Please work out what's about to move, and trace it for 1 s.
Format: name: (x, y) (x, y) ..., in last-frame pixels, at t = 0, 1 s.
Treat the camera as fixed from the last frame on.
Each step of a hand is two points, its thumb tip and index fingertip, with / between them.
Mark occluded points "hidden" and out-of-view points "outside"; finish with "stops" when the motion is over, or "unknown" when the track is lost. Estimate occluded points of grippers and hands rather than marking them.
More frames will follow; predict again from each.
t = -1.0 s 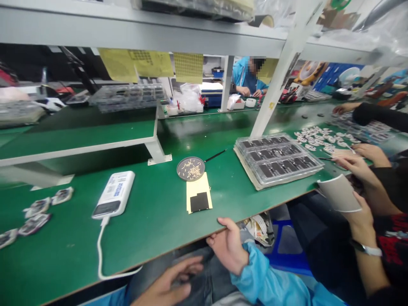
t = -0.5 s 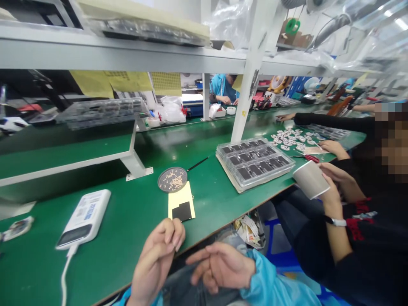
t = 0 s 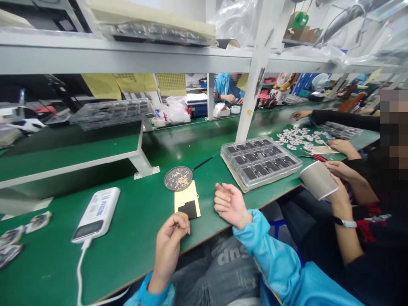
left hand: (189, 221)/(184, 230) (194, 222)/(193, 229)

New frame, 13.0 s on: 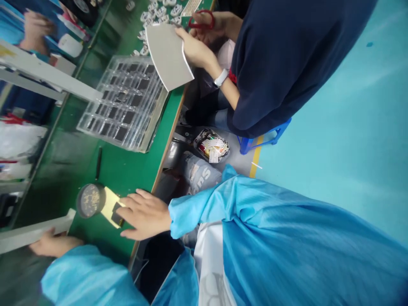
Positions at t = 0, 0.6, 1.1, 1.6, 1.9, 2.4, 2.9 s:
right hand: (121, 230)/(120, 214) (128, 228)/(124, 213) (128, 229)/(124, 213) (135, 230)/(132, 213) (135, 230)/(133, 212) (128, 218)/(128, 211) (93, 177)/(94, 171)

